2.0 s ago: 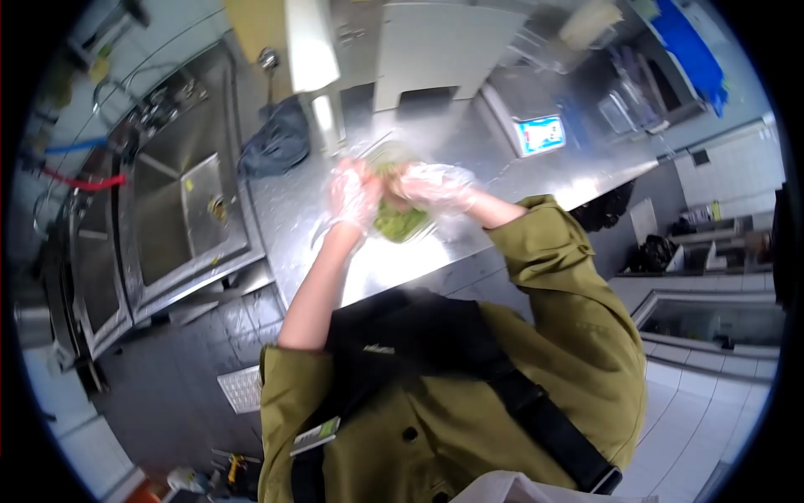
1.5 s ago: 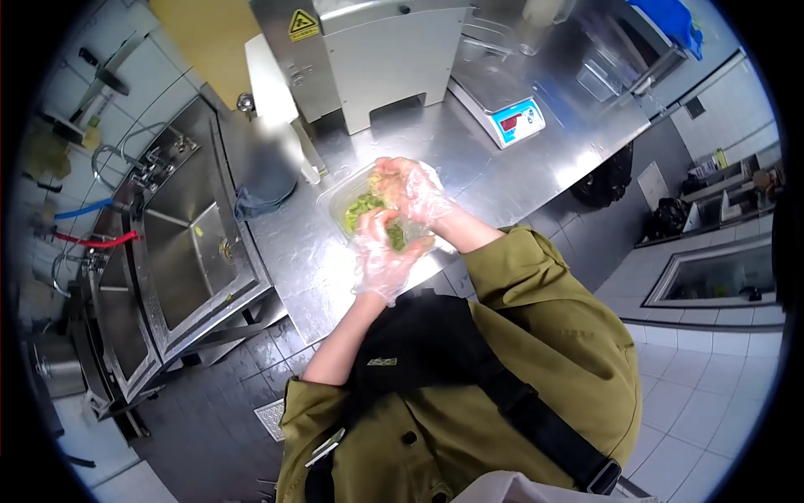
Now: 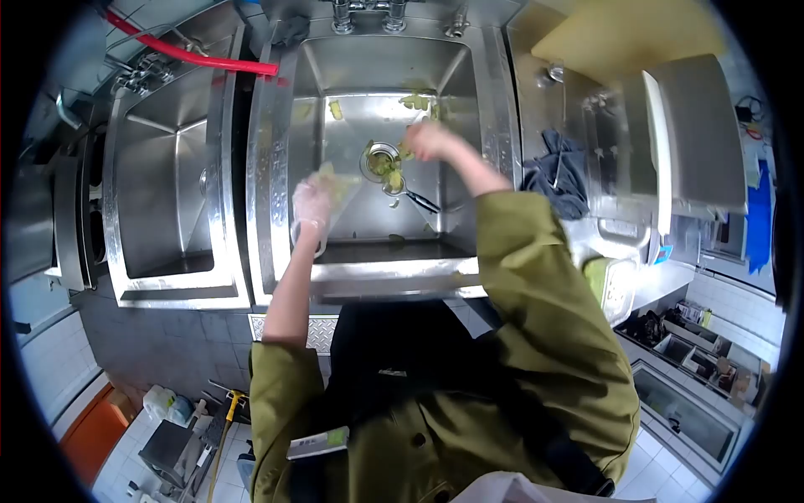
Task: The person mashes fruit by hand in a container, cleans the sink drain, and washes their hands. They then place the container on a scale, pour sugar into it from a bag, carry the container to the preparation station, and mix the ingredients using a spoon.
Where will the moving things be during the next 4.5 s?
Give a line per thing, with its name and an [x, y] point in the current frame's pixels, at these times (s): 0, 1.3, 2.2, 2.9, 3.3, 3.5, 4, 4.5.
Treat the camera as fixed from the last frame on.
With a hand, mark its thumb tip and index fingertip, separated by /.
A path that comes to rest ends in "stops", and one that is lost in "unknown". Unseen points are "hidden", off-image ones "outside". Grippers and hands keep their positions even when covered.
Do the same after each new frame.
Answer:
dark-handled metal peeler: [413, 199] [380, 50] [355, 49] outside outside [485, 4] outside [369, 58]
handful of green fruit core and scraps: [329, 181] [344, 178] [345, 198] [346, 184] [347, 180] [350, 194] [354, 191] [358, 200]
clear plastic glove: [313, 205] [333, 193] [329, 209] [328, 187] [329, 189] [331, 206] [335, 200] [340, 212]
left hand: [331, 179]/[326, 181] [348, 185]/[344, 180] [344, 194]/[346, 193] [351, 169]/[351, 166] [341, 163]/[345, 165] [347, 179]/[349, 180] [354, 176]/[360, 179] [353, 182]/[359, 186]
right hand: [406, 148]/[406, 149] [390, 59]/[391, 33] [351, 29]/[358, 9] outside [505, 17]/[502, 8] [500, 36]/[503, 16] [515, 4]/outside [385, 79]/[381, 74]

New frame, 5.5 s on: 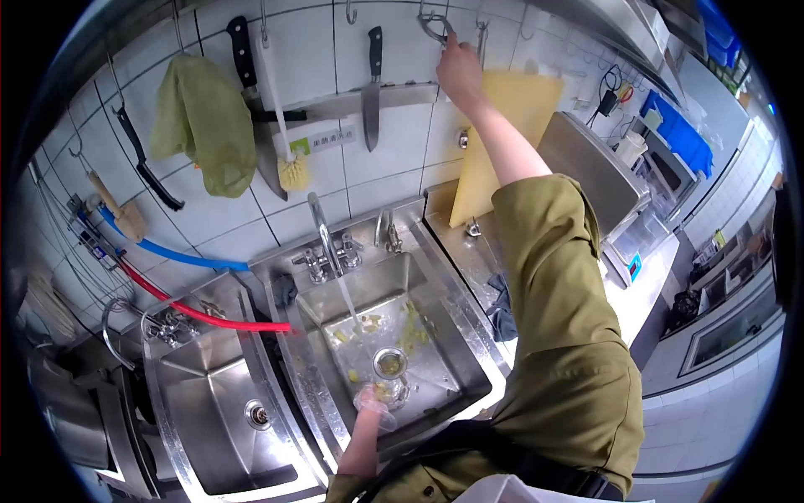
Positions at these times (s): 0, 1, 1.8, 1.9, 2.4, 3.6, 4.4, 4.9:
handful of green fruit core and scraps: [381, 392] hidden hidden hidden hidden [367, 378] [393, 359] [390, 359]
green fruit peels: [412, 329] [412, 329] [391, 327] [390, 329] [395, 350] [386, 362] stops
clear plastic glove: [372, 405] [363, 406] [350, 368] [343, 355] [365, 336] [363, 386] [386, 373] [384, 370]
left hand: [373, 383]/[374, 382] [361, 390]/[366, 390] [351, 355]/[349, 353] [347, 342]/[345, 340] [375, 325]/[371, 324] [370, 375]/[365, 372] [401, 369]/[397, 356] [396, 358]/[388, 358]
right hand: [442, 50]/[452, 33] [376, 308]/[379, 302] [391, 300]/[395, 294] [387, 303]/[390, 297] [416, 335]/[420, 325] [392, 360]/[394, 353] [429, 383]/[438, 380] [420, 401]/[425, 399]

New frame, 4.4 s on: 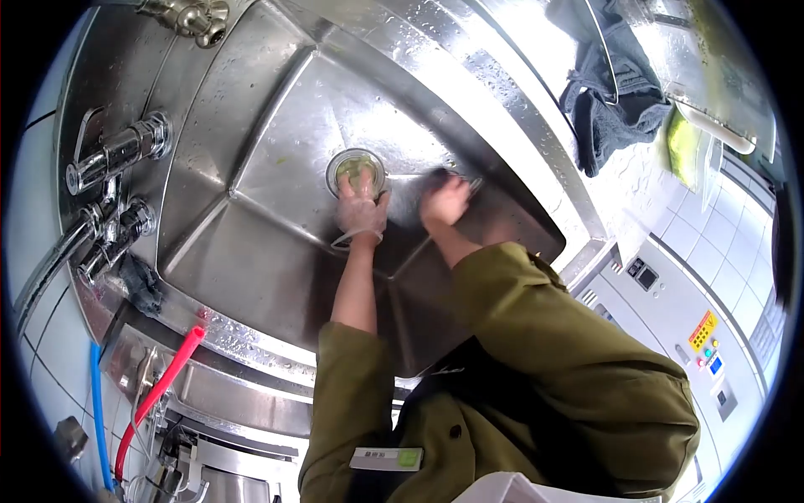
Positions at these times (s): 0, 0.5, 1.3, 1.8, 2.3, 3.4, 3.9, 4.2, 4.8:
handful of green fruit core and scraps: [358, 180] [354, 181] [336, 227] [334, 299] [346, 360] [392, 402] [391, 409] [399, 396] [377, 399]
round metal drain strainer: [356, 174] [356, 174] [356, 174] [356, 174] [353, 172] [354, 180] [386, 195] stops
green fruit peels: [356, 169] [356, 169] [356, 169] [356, 169] [352, 170] [353, 178] [385, 192] stops
clear plastic glove: [361, 211] [355, 208] [349, 260] [354, 331] [377, 383] [421, 416] [421, 419] [423, 411] [405, 411]
left hand: [379, 190]/[362, 171] [362, 177]/[350, 177] [336, 233]/[330, 229] [352, 302]/[339, 297] [353, 367]/[349, 356] [397, 410]/[388, 402] [394, 417]/[391, 402] [400, 405]/[394, 395] [379, 405]/[373, 398]
right hand: [433, 188]/[445, 178] [427, 214]/[433, 207] [424, 164]/[433, 159] [362, 186]/[361, 183] [363, 193]/[359, 192] [374, 197]/[371, 194] [396, 181]/[392, 174] [398, 117]/[393, 104] [393, 219]/[390, 215]

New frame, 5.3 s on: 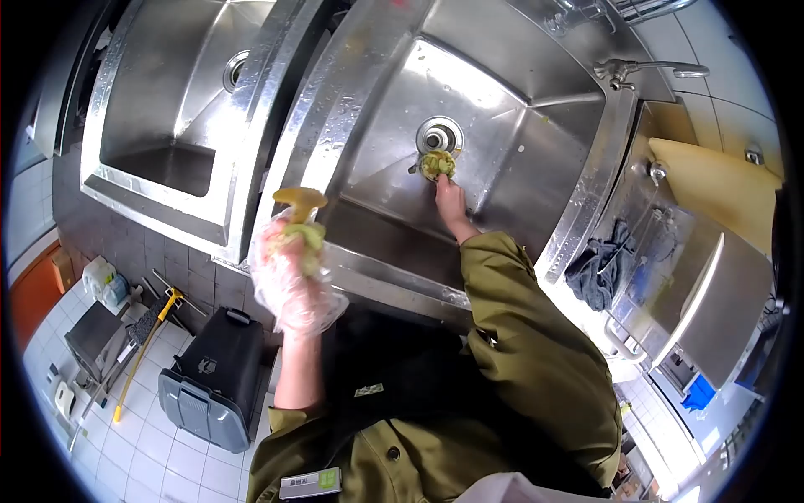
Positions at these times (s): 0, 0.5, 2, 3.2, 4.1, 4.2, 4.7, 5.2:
handful of green fruit core and scraps: [303, 226] [252, 268] [172, 417] hidden hidden hidden hidden hidden
round metal drain strainer: [437, 166] [439, 168] [465, 84] [131, 375] [193, 399] [201, 396] [215, 396] [205, 404]
green fruit peels: [437, 165] [442, 167] [462, 83] [132, 385] [170, 402] [173, 403] [190, 409] [190, 409]
gray trash bin lid: [203, 412] [203, 412] [203, 412] [196, 423] [196, 470] [197, 471] [206, 472] [207, 468]
clear plastic glove: [294, 279] [253, 311] [196, 431] [250, 432] [223, 483] stops
left hand: [293, 238]/[289, 219] [248, 277]/[241, 263] [172, 424]/[170, 417] [236, 432]/[237, 428] [213, 483]/[210, 475] stops
right hand: [436, 185]/[441, 183] [405, 168]/[407, 165] [471, 114]/[466, 100] [140, 384]/[137, 384] [191, 401]/[192, 402] [192, 398]/[193, 399] [214, 399]/[214, 400] [200, 405]/[199, 408]

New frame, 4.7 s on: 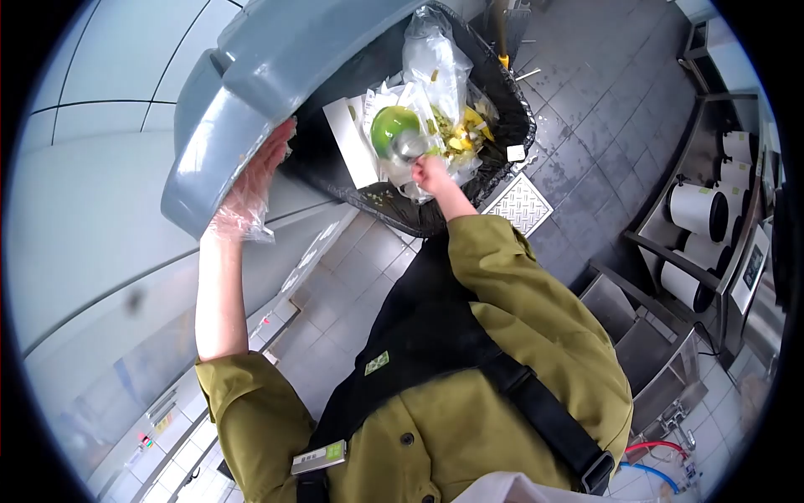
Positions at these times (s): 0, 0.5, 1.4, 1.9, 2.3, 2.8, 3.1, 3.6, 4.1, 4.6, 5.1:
round metal drain strainer: [408, 147] [414, 130] [481, 93] [502, 87] [638, 357] [540, 449] [541, 431] stops
gray trash bin lid: [270, 75] [275, 74] [362, 70] [343, 65] [410, 100] stops
clear plastic glove: [251, 189] [256, 183] [265, 205] [270, 217] [405, 235] [561, 392] [568, 430] [584, 433] [592, 445] [601, 397] [591, 281]
left hand: [245, 130]/[275, 116] [241, 135]/[274, 117] [229, 154]/[253, 133] [255, 143]/[281, 131] [425, 220]/[417, 222] [583, 383]/[575, 391] [585, 421]/[577, 425] [600, 427]/[593, 428] [607, 440]/[600, 443] [624, 375]/[612, 379] [578, 332]/[588, 317]
right hand: [417, 160]/[417, 160] [430, 137]/[428, 135] [504, 86]/[508, 86] [530, 86]/[533, 89] [632, 386]/[630, 380] [541, 460]/[540, 457] [546, 448]/[547, 449] [568, 491]/[567, 490] [563, 466]/[560, 466] [598, 422]/[609, 420] [634, 238]/[633, 234]

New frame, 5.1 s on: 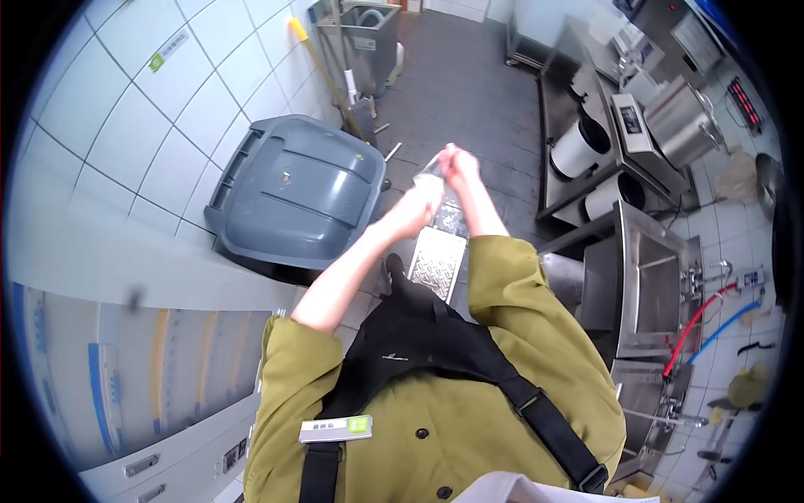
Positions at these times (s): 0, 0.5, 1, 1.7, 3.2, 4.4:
clear plastic glove: [431, 179] [425, 126] [433, 193] [594, 300] hidden hidden
left hand: [433, 197]/[435, 188] [404, 112]/[430, 122] [323, 95]/[336, 97] [519, 203]/[531, 207] [650, 400]/[647, 407] [639, 432]/[635, 440]
right hand: [449, 146]/[446, 145] [436, 132]/[434, 124] [432, 183]/[428, 183] [602, 300]/[603, 294] [641, 418]/[645, 412] [627, 450]/[634, 446]

